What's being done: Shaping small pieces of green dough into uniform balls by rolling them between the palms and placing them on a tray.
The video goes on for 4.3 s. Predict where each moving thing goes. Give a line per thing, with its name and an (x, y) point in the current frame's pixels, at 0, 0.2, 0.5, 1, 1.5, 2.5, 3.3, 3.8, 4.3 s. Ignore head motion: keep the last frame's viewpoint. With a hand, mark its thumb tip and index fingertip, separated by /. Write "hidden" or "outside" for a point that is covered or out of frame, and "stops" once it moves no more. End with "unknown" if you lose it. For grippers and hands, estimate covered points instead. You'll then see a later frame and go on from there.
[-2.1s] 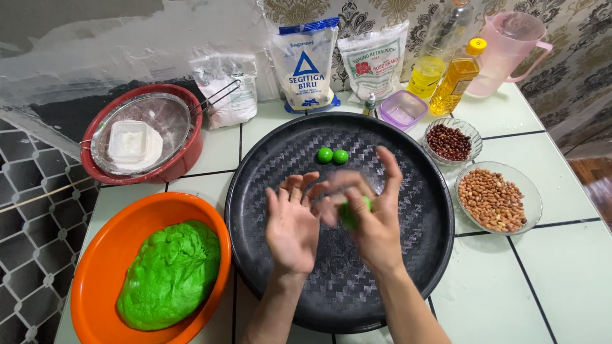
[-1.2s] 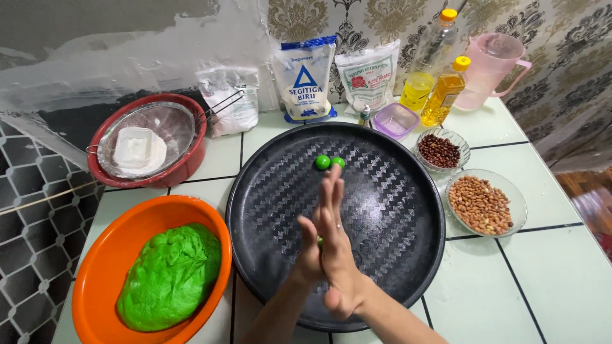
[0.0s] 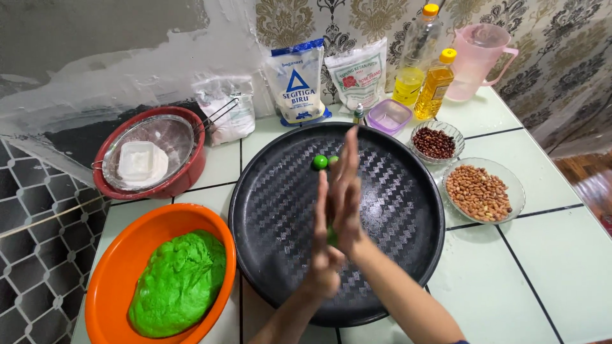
small piece of green dough: (332, 236) (314, 244) (331, 211) (297, 189) (307, 181) (290, 188) (276, 206) (292, 195) (346, 169)
left hand: (324, 226)/(332, 175) (288, 217)/(297, 158) (328, 209)/(343, 178) (291, 174)/(313, 181) (285, 172)/(309, 160) (287, 184)/(310, 190) (256, 187)/(278, 214) (271, 194)/(288, 151) (235, 195)/(286, 150)
right hand: (362, 175)/(362, 125) (359, 167)/(367, 127) (362, 144)/(376, 119) (309, 198)/(307, 165) (322, 204)/(322, 153) (326, 186)/(321, 173) (324, 197)/(315, 180) (297, 211)/(294, 174) (355, 168)/(346, 153)

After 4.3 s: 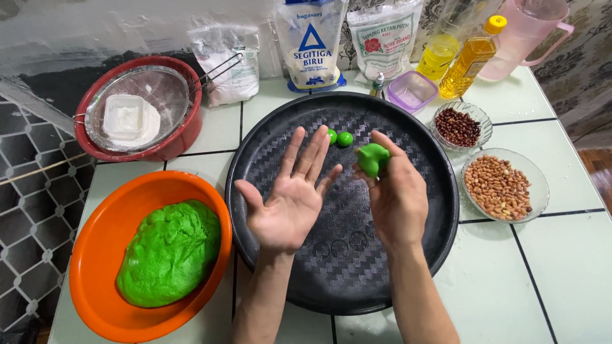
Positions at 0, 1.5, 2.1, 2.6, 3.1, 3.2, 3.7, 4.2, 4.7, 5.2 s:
small piece of green dough: (372, 160) (366, 165) (344, 186) (337, 176) (323, 182) (324, 181) (336, 161) (304, 179) (294, 178) (307, 186)
left hand: (238, 183)/(303, 130) (324, 179)/(330, 159) (330, 189)/(340, 156) (306, 175)/(326, 147) (319, 174)/(330, 167) (315, 170)/(326, 168) (349, 192)/(328, 150) (294, 178)/(315, 171) (286, 175)/(313, 183) (289, 174)/(311, 180)
right hand: (384, 161)/(372, 139) (361, 168)/(362, 145) (341, 182)/(336, 145) (337, 181)/(332, 146) (322, 197)/(321, 150) (327, 189)/(328, 147) (359, 173)/(353, 143) (348, 186)/(341, 159) (337, 188)/(330, 165) (341, 178)/(334, 158)

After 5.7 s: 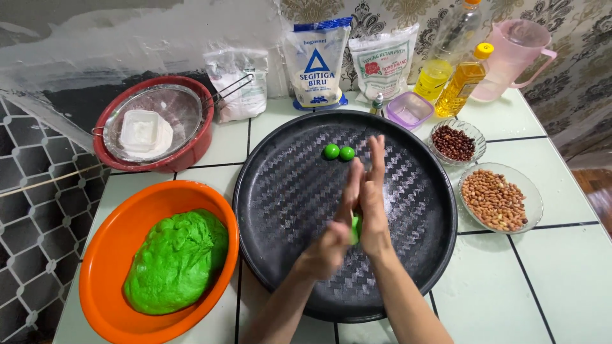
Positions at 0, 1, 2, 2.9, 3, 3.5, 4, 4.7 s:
small piece of green dough: (355, 229) (340, 215) (315, 242) (327, 247) (328, 248) (323, 231) (326, 218) (308, 215)
left hand: (318, 212)/(342, 157) (292, 182)/(308, 142) (268, 219)/(283, 144) (290, 230)/(305, 159) (286, 237)/(308, 160) (284, 194)/(324, 149) (283, 176)/(333, 143) (255, 174)/(305, 142)
right hand: (364, 187)/(366, 143) (361, 199)/(349, 132) (340, 251)/(341, 183) (325, 238)/(347, 172) (316, 234)/(350, 165) (354, 221)/(367, 134) (348, 173)/(372, 119) (316, 197)/(311, 164)

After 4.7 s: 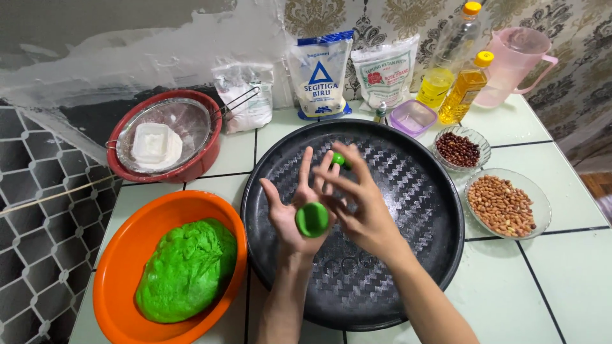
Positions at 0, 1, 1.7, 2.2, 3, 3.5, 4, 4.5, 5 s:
small piece of green dough: (312, 219) (312, 218) (311, 229) (299, 225) (296, 213) (288, 213) (309, 215) (320, 218) (320, 218)
left hand: (259, 180)/(307, 148) (261, 181)/(319, 147) (261, 182)/(313, 149) (250, 183)/(297, 146) (251, 178)/(296, 151) (245, 177)/(286, 153) (271, 176)/(310, 159) (289, 179)/(327, 164) (287, 179)/(323, 164)
right hand: (319, 201)/(313, 169) (331, 178)/(339, 146) (302, 164)/(302, 139) (307, 161)/(308, 128) (483, 208)/(476, 201) (485, 209)/(483, 203) (440, 188)/(441, 183) (329, 221)/(321, 213) (330, 213)/(320, 216)

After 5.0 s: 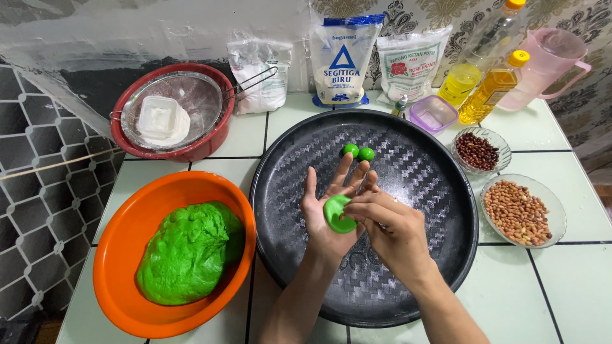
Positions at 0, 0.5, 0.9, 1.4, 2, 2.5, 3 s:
small piece of green dough: (340, 213) (338, 214) (337, 215) (326, 212) (340, 216) stops
pinch of peanuts: (342, 216) (340, 216) (339, 218) (328, 211) (345, 216) (341, 216) (338, 216)
left hand: (310, 170)/(349, 157) (304, 170)/(346, 156) (304, 172)/(346, 157) (284, 173)/(328, 148) (310, 172)/(351, 153) (310, 171)/(349, 153) (304, 173)/(341, 153)
right hand: (357, 210)/(346, 212) (347, 212)/(339, 198) (347, 214)/(339, 203) (534, 220)/(529, 202) (351, 229)/(345, 202) (348, 224)/(340, 207) (340, 245)/(348, 219)

